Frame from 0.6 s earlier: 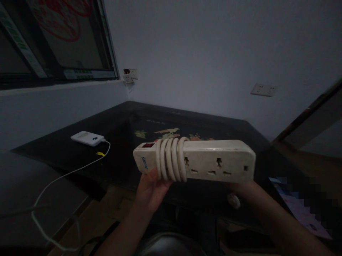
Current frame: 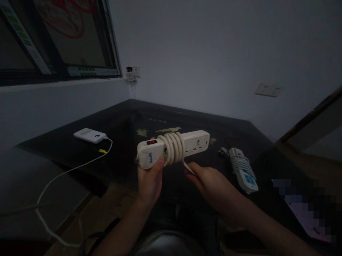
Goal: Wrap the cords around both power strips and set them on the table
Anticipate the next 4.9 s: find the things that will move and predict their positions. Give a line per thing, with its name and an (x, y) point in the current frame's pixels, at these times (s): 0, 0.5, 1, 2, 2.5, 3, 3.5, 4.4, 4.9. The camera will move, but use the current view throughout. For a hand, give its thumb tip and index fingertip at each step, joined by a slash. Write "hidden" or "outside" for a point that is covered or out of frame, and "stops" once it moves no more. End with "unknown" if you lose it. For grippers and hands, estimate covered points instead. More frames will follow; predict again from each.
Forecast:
white Philips power strip with cord: (174, 148) (161, 144) (177, 167) (183, 162) (173, 149) (175, 153) (180, 157) (180, 165) (180, 172)
left hand: (163, 156)/(152, 143) (159, 152)/(148, 141) (166, 163)/(165, 151) (163, 159)/(164, 150) (162, 154)/(158, 147) (169, 156)/(164, 149) (169, 157)/(167, 149) (169, 166)/(167, 154) (169, 174)/(167, 158)
right hand: (189, 175)/(185, 174) (195, 184)/(187, 187) (199, 160)/(201, 164) unknown

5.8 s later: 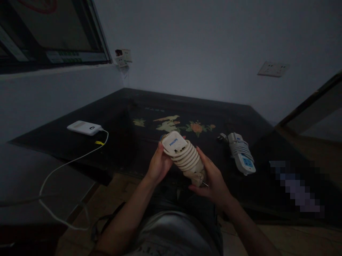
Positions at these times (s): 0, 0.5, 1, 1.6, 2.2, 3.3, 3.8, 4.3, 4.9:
white Philips power strip with cord: (185, 156) (183, 156) (181, 153) (179, 150) (180, 150) (191, 149) (216, 146) (224, 147) (226, 148)
left hand: (163, 140)/(177, 136) (166, 140)/(178, 136) (169, 143)/(181, 142) (168, 144)/(177, 141) (171, 143)/(174, 138) (180, 137)/(187, 136) (211, 135)/(210, 131) (219, 136)/(219, 132) (221, 135)/(223, 132)
right hand: (187, 184)/(197, 148) (181, 182)/(197, 151) (182, 176)/(195, 148) (183, 170)/(189, 162) (183, 170)/(182, 166) (197, 165)/(202, 160) (216, 156)/(223, 144) (218, 157)/(225, 148) (218, 158)/(223, 150)

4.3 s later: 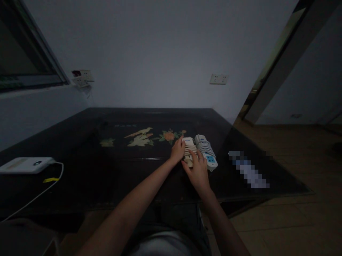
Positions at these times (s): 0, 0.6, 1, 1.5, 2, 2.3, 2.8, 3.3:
right hand: (184, 161)/(189, 151) (184, 162)/(188, 153) (183, 162)/(186, 152) (179, 166)/(182, 155) (177, 170)/(179, 157) (181, 174)/(177, 162) (183, 172)/(178, 163) (182, 171)/(180, 163)

